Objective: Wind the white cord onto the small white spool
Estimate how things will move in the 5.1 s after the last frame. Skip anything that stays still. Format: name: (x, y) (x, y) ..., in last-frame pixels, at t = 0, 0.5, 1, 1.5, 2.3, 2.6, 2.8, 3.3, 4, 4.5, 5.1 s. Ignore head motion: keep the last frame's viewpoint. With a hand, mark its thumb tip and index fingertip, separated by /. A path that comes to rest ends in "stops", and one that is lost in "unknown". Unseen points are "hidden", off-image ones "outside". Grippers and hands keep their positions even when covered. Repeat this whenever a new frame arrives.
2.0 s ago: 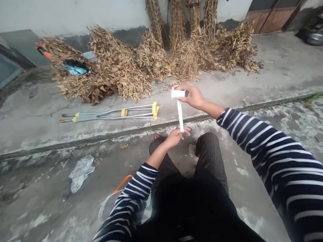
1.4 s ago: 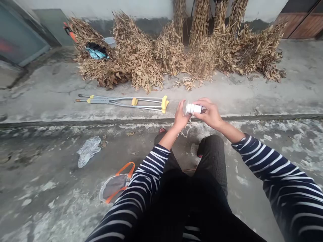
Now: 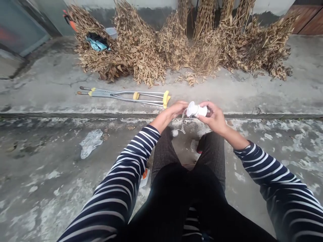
small white spool: (197, 110) (202, 102) (210, 95) (209, 91) (218, 80) (250, 37) (267, 19) (220, 71) (209, 88) (200, 109) (194, 119)
white cord: (183, 120) (198, 116) (194, 115) (200, 100) (202, 97) (203, 101) (213, 103) (215, 96) (206, 101) (187, 113) (180, 123)
left hand: (194, 105)/(190, 109) (203, 116)/(201, 116) (197, 116)/(197, 116) (208, 102)/(207, 95) (201, 106)/(203, 107) (200, 115)/(202, 116) (207, 124)/(211, 124) (216, 88)/(215, 76) (211, 103)/(209, 109) (199, 103)/(199, 108) (192, 103)/(192, 105)
right hand: (195, 116)/(198, 106) (200, 107)/(199, 97) (206, 100)/(208, 93) (205, 96)/(209, 89) (216, 83)/(218, 78) (245, 49)/(251, 38) (253, 38)/(262, 25) (217, 79)/(224, 69) (209, 93)/(208, 85) (202, 114)/(195, 109) (196, 122)/(189, 113)

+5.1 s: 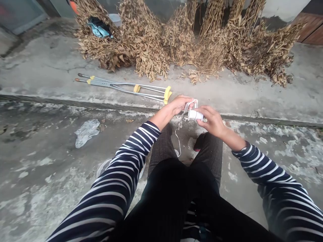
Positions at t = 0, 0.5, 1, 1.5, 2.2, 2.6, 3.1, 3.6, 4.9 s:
small white spool: (196, 116) (201, 106) (202, 102) (204, 105) (194, 115) (191, 120) (190, 122) (196, 115) (204, 102)
white cord: (182, 119) (189, 127) (197, 110) (196, 123) (184, 125) (181, 126) (179, 135) (185, 130) (190, 114)
left hand: (195, 100)/(195, 102) (190, 108)/(191, 106) (202, 108)/(201, 112) (202, 120)/(201, 124) (196, 113)/(190, 116) (192, 115)/(187, 115) (190, 106)/(192, 105) (197, 124)/(197, 122) (192, 115)/(196, 105)
right hand: (198, 119)/(192, 110) (201, 112)/(199, 104) (199, 107)/(201, 102) (204, 109)/(203, 103) (198, 119)/(191, 114) (197, 123)/(189, 117) (191, 128)/(191, 120) (196, 120)/(196, 113) (204, 107)/(204, 102)

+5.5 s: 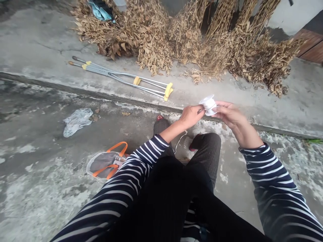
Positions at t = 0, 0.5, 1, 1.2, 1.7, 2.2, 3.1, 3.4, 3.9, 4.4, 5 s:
small white spool: (209, 106) (209, 106) (209, 107) (205, 113) (199, 123) (199, 119) (207, 113) (207, 112) (207, 112) (235, 85) (236, 82)
white cord: (200, 113) (196, 119) (196, 122) (188, 127) (184, 125) (181, 130) (187, 128) (187, 135) (189, 131) (192, 118) (202, 110)
left hand: (204, 110)/(203, 113) (195, 114)/(202, 115) (198, 124)/(199, 126) (196, 121)/(196, 125) (194, 102)/(196, 106) (194, 117)/(193, 121) (191, 117)/(193, 113) (202, 114)/(203, 119) (195, 117)/(194, 121) (199, 103)/(201, 105) (196, 115)/(201, 118)
right hand: (210, 110)/(209, 105) (211, 109)/(210, 105) (210, 113)/(209, 105) (208, 116)/(204, 109) (201, 127)/(197, 119) (198, 124)/(198, 115) (208, 119)/(206, 111) (208, 117)/(206, 111) (209, 117)/(207, 112) (234, 91)/(231, 86) (233, 88)/(235, 83)

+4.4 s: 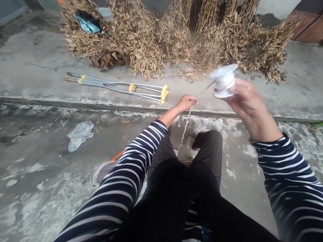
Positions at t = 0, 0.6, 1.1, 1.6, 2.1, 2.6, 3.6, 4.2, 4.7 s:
small white spool: (224, 81) (229, 76) (202, 107) (198, 117) (200, 115) (202, 109) (201, 110) (196, 114) (195, 124)
white cord: (188, 118) (198, 109) (190, 119) (192, 128) (188, 129) (188, 131) (193, 127) (194, 131) (188, 132)
left hand: (195, 101)/(197, 104) (193, 114)/(198, 116) (195, 101)/(198, 102) (189, 107)/(194, 106) (188, 109)/(187, 111) (201, 113)/(202, 109) (193, 126)/(196, 129) (198, 119)/(199, 124) (197, 107)/(197, 109)
right hand: (223, 87)/(221, 82) (226, 83)/(228, 77) (207, 112)/(201, 106) (200, 121)/(195, 111) (200, 122)/(197, 110) (204, 113)/(201, 107) (202, 115)/(199, 106) (199, 119)/(193, 110) (199, 127)/(193, 120)

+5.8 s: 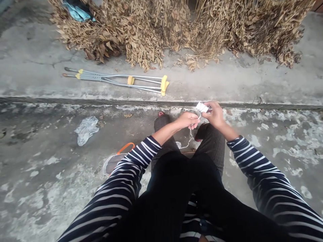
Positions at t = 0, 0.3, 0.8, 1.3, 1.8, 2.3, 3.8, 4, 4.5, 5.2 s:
small white spool: (202, 108) (200, 114) (196, 115) (198, 110) (198, 108) (199, 101) outside hidden hidden outside
white cord: (191, 132) (185, 126) (184, 128) (188, 131) (192, 128) (188, 129) (182, 110) (199, 87) (200, 52) (200, 85)
left hand: (200, 122)/(198, 125) (198, 114)/(195, 117) (196, 111)/(195, 114) (198, 116)/(195, 121) (199, 110)/(195, 118) (200, 109)/(196, 115) outside/(231, 1) outside unknown
right hand: (203, 113)/(203, 106) (201, 119)/(198, 113) (199, 119)/(200, 112) (199, 114)/(200, 108) (196, 115)/(198, 104) (198, 110)/(202, 97) (230, 10)/outside unknown

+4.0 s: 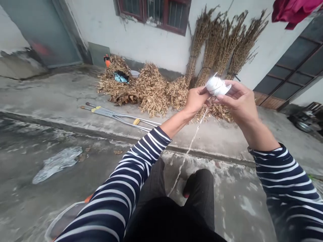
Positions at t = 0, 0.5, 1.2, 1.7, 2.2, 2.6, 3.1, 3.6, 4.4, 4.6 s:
small white spool: (218, 86) (235, 53) (215, 96) (219, 98) (214, 102) (214, 100) (212, 97) (222, 74) (221, 82) (216, 93)
white cord: (193, 139) (195, 125) (194, 138) (194, 140) (195, 144) (194, 143) (191, 140) (192, 132) (197, 139) (195, 141)
left hand: (214, 89)/(216, 89) (226, 63)/(227, 69) (212, 102)/(212, 101) (207, 114)/(209, 112) (211, 107)/(211, 106) (209, 105)/(210, 104) (211, 98)/(209, 101) (217, 80)/(219, 78) (218, 94)/(219, 92) (211, 107)/(213, 106)
right hand: (214, 98)/(219, 85) (238, 62)/(234, 51) (218, 98)/(215, 95) (221, 102)/(218, 98) (217, 105)/(214, 100) (217, 102)/(214, 98) (213, 100)/(213, 95) (222, 79)/(225, 72) (222, 86)/(223, 81) (216, 98)/(219, 91)

